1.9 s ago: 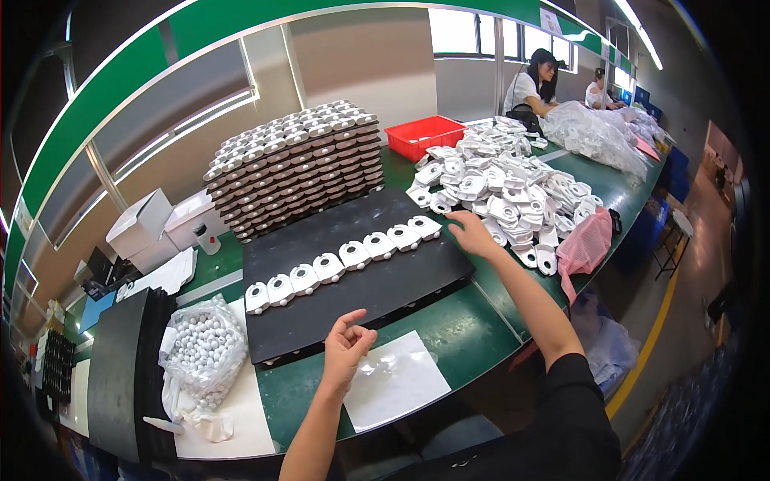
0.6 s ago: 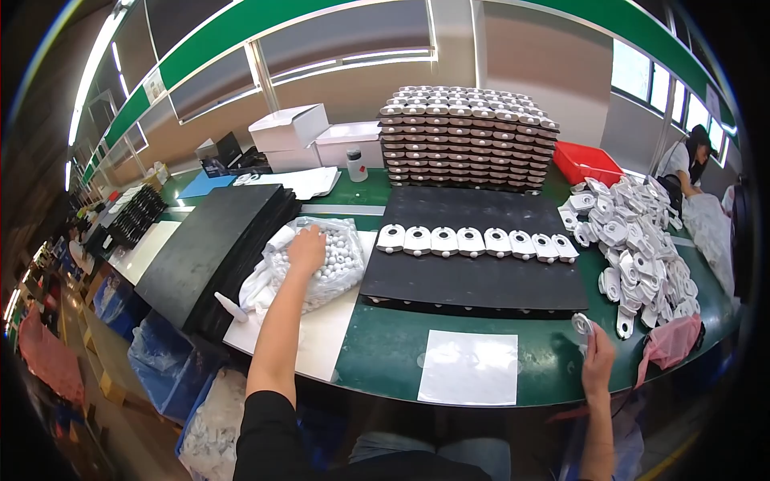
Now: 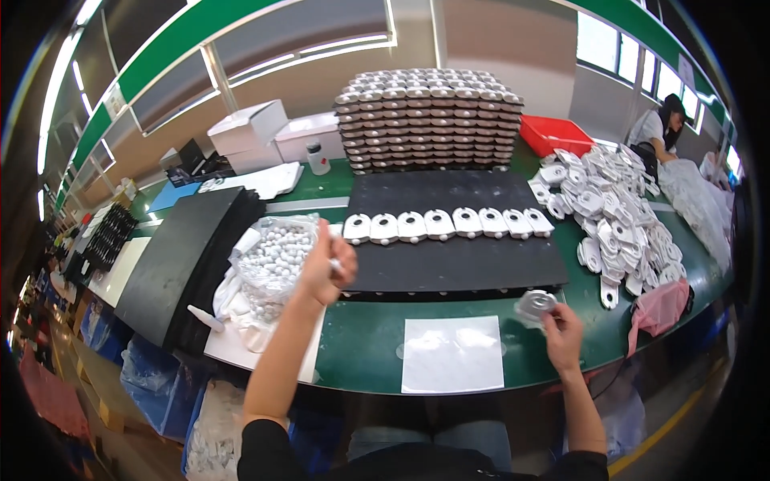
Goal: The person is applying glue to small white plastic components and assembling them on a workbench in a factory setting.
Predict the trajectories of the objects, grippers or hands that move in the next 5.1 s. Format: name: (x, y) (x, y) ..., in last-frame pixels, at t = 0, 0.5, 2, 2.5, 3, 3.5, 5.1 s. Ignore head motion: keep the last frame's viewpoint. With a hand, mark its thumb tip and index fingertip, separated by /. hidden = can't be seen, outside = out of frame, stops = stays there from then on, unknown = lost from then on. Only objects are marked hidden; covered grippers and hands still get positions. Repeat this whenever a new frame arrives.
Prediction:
white plastic housing with round hole: (535, 307) (460, 337) (500, 303) (494, 300) (393, 227) (353, 257) (350, 258)
handful of small white plastic balls: (336, 265) (429, 289) (442, 307) (440, 310) (420, 299) (433, 312) (442, 293)
left hand: (320, 222)/(331, 253) (433, 272)/(448, 276) (464, 306)/(468, 304) (470, 321)/(458, 319) (408, 264)/(423, 286) (433, 282)/(448, 292) (451, 268)/(453, 279)
right hand: (545, 315)/(545, 311) (472, 345)/(471, 336) (500, 309)/(493, 300) (493, 310)/(488, 300) (411, 231)/(414, 213) (362, 259)/(370, 247) (568, 288)/(556, 277)

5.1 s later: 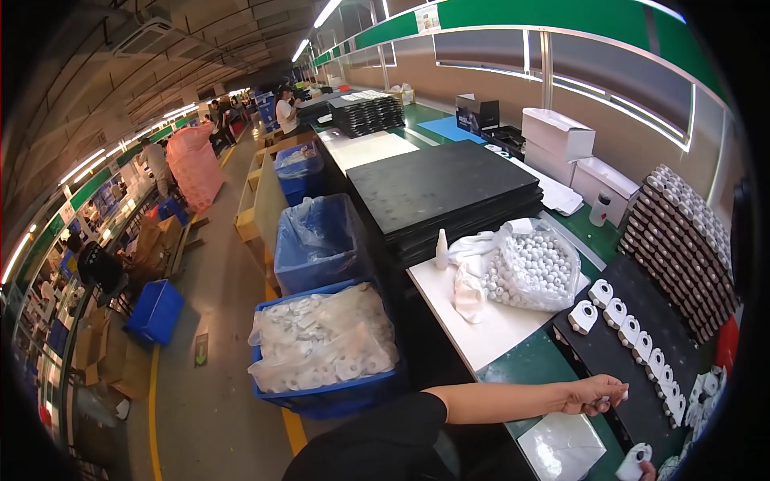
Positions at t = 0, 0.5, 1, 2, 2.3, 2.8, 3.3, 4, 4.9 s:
white plastic housing with round hole: (634, 462) outside (593, 455) (573, 441) (620, 442) (621, 440) (639, 389) (598, 334) (601, 334)
handful of small white plastic balls: (605, 399) (602, 405) (594, 396) (594, 399) (599, 402) (593, 408) (594, 395) (581, 414) (595, 405)
left hand: (627, 387)/(619, 396) (621, 404)/(622, 399) (617, 389)/(619, 392) (612, 398)/(619, 394) (602, 421)/(610, 410) (593, 435)/(605, 424) (608, 409)/(614, 395) (594, 418)/(606, 413) (610, 401)/(613, 401)
right hand: (645, 475)/(648, 462) outside (584, 468)/(590, 464) (574, 454)/(581, 445) (612, 446)/(618, 438) (614, 444)/(618, 438) (632, 403)/(639, 390) (601, 343)/(610, 338) outside

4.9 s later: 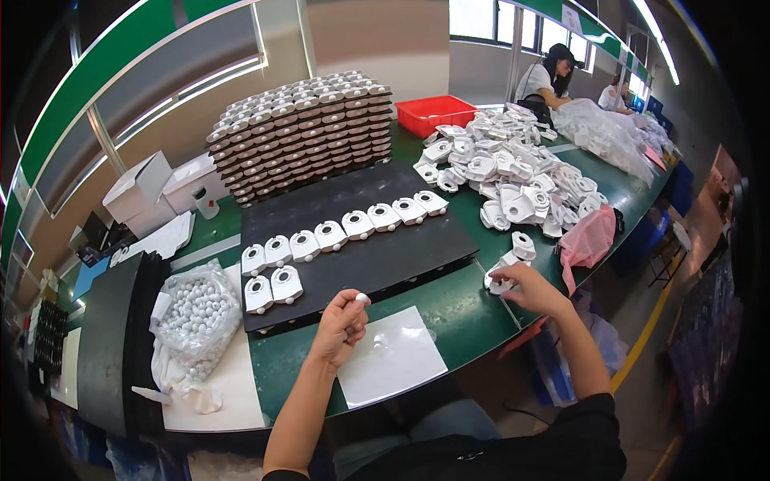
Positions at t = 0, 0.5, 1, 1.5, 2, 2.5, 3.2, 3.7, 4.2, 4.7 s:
white plastic housing with round hole: (500, 280) (487, 260) (390, 334) (390, 338) (418, 309) (417, 302) (343, 260) (314, 273) stops
white plastic housing with round hole: hidden hidden (502, 255) (502, 255) (502, 255) (502, 255) (502, 255) (502, 255) (502, 253) (516, 238)
left hand: (358, 300)/(363, 294) (364, 300)/(371, 296) (358, 298)/(360, 291) (356, 298)/(361, 288) (378, 314)/(376, 299) (392, 329)/(392, 315) (376, 304)/(374, 296) (367, 313)/(368, 298) (351, 294)/(366, 307) (361, 301)/(364, 295)
right hand: (509, 295)/(500, 276) (505, 263)/(501, 256) (408, 338)/(403, 330) (407, 341)/(403, 333) (420, 315)/(415, 310) (424, 306)/(416, 300) (361, 260)/(357, 245) (338, 265)/(338, 254) (505, 260)/(505, 238) (519, 231)/(514, 230)

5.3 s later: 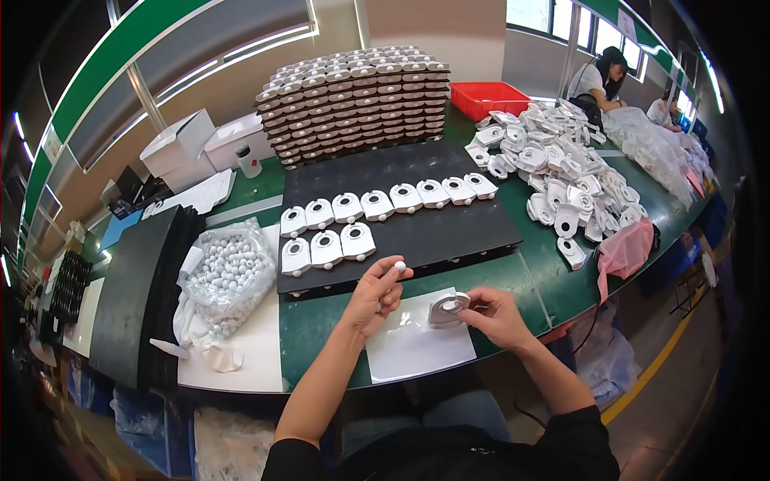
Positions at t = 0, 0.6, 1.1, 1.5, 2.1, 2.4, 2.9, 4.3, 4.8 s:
white plastic housing with round hole: (448, 308) (421, 318) (418, 325) (461, 283) (461, 287) (460, 286) (455, 288) (390, 232) (390, 232)
white plastic housing with round hole: (571, 253) (571, 253) (571, 253) (571, 253) (571, 253) (571, 253) (571, 253) (552, 221) (537, 279)
handful of small white plastic balls: (385, 296) (385, 293) (388, 293) (397, 298) (399, 300) (399, 299) (401, 300) (383, 297) (387, 294)
left hand: (397, 269)/(401, 261) (395, 271)/(399, 257) (402, 276)/(404, 264) (421, 291)/(426, 284) (424, 296)/(430, 294) (425, 297)/(431, 294) (434, 304)/(433, 291) (384, 266)/(398, 275) (394, 270)/(394, 279)
right hand: (463, 315)/(460, 307) (437, 319)/(435, 311) (436, 325)/(432, 314) (466, 287)/(459, 278) (466, 290)/(464, 283) (467, 290)/(463, 281) (464, 290)/(460, 280) (546, 227)/(548, 222) (550, 284)/(550, 280)

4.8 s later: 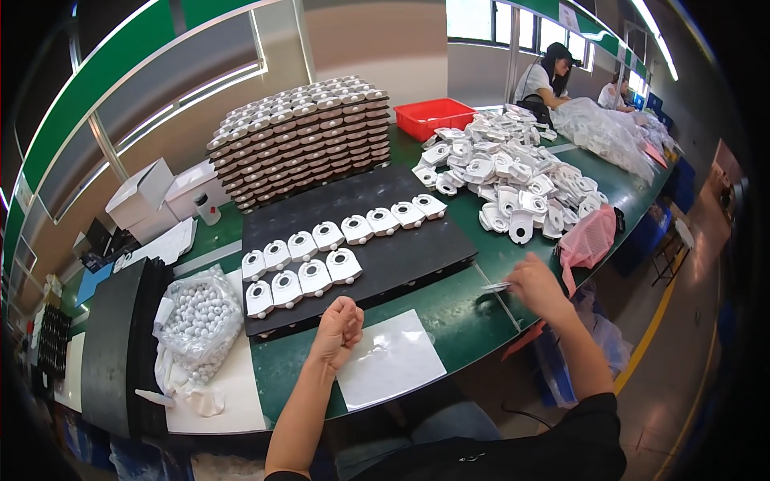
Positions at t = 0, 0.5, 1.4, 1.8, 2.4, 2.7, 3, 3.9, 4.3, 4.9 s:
white plastic housing with round hole: (496, 287) (388, 335) (385, 342) (415, 305) (413, 304) (414, 305) (413, 304) (413, 305) (407, 307) (376, 255)
left hand: (352, 301)/(354, 310) (354, 301)/(356, 295) (356, 301)/(366, 292) (384, 322)/(385, 311) (385, 324)/(385, 315) (387, 327)/(384, 318) (385, 328)/(383, 318) (386, 329)/(385, 319) (387, 329)/(372, 309) (367, 320)/(360, 300)
right hand: (512, 289)/(511, 285) (406, 342)/(402, 333) (404, 343)/(398, 335) (424, 308)/(415, 303) (419, 307)/(413, 303) (419, 309)/(411, 303) (420, 308)/(410, 302) (419, 311)/(411, 303) (413, 311)/(406, 305) (384, 250)/(385, 240)

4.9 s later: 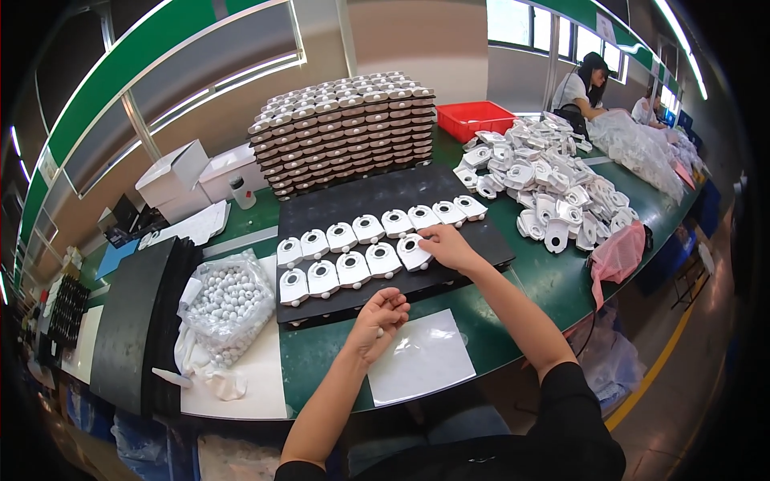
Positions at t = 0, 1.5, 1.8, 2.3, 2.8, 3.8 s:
white plastic housing with round hole: (556, 236) (423, 332) (418, 339) (410, 349) (451, 301) (441, 309)
handful of small white plastic balls: (380, 329) (381, 315) (381, 318) (380, 326) (392, 320) (393, 320)
left hand: (399, 316)/(394, 295) (386, 292)/(393, 293) (392, 300)/(394, 292) (391, 296)/(401, 287) (419, 320)/(417, 304) (426, 339)/(413, 291)
right hand: (419, 247)/(420, 238) (433, 341)/(431, 332) (432, 343)/(430, 334) (430, 350)/(424, 339) (454, 307)/(446, 300) (445, 316)/(438, 306)

